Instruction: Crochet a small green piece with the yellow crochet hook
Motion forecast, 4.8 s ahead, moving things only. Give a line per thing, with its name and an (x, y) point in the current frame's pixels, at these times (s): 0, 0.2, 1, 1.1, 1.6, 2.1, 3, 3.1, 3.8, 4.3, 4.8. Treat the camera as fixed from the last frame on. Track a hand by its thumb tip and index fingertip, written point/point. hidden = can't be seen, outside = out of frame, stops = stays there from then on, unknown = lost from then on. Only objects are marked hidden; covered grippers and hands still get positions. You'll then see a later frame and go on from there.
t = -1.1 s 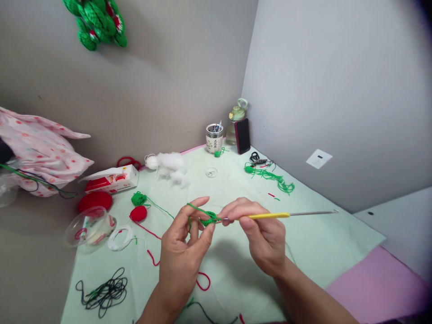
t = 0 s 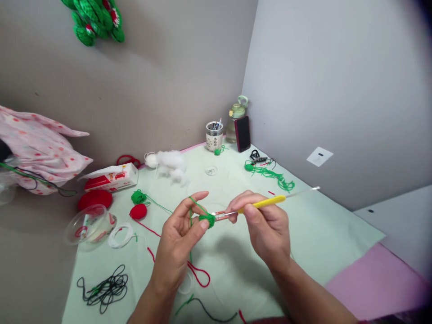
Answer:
yellow crochet hook: (265, 203) (251, 209) (253, 209) (255, 207) (250, 196) (241, 194) (253, 205) (255, 204) (257, 199) (264, 206) (261, 202)
small green crochet piece: (208, 220) (214, 223) (211, 222) (210, 222) (210, 226) (210, 227) (215, 221) (218, 220) (212, 220) stops
left hand: (210, 215)/(205, 193) (216, 219)/(215, 199) (215, 214)/(210, 194) (214, 213)/(207, 191) (213, 215)/(212, 194) (214, 214)/(214, 191) (216, 214)/(208, 192) (218, 215)/(210, 193) (213, 212)/(209, 197) (211, 210)/(208, 200) (212, 211)/(204, 190)
right hand: (245, 205)/(233, 210) (228, 210)/(216, 214) (226, 210)/(215, 211) (230, 209)/(219, 211) (238, 198)/(228, 204) (234, 192)/(224, 203) (231, 206)/(220, 210) (230, 204)/(219, 209) (240, 199)/(229, 204) (241, 202)/(229, 204) (240, 202)/(228, 206)

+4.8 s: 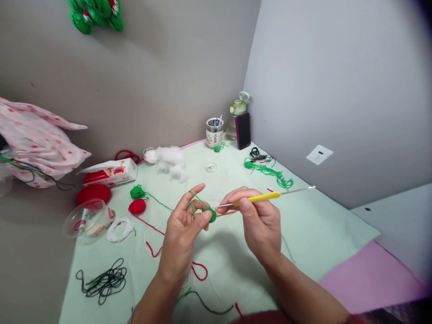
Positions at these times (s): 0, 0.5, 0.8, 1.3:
yellow crochet hook: (261, 198) (260, 198) (257, 196) (253, 193)

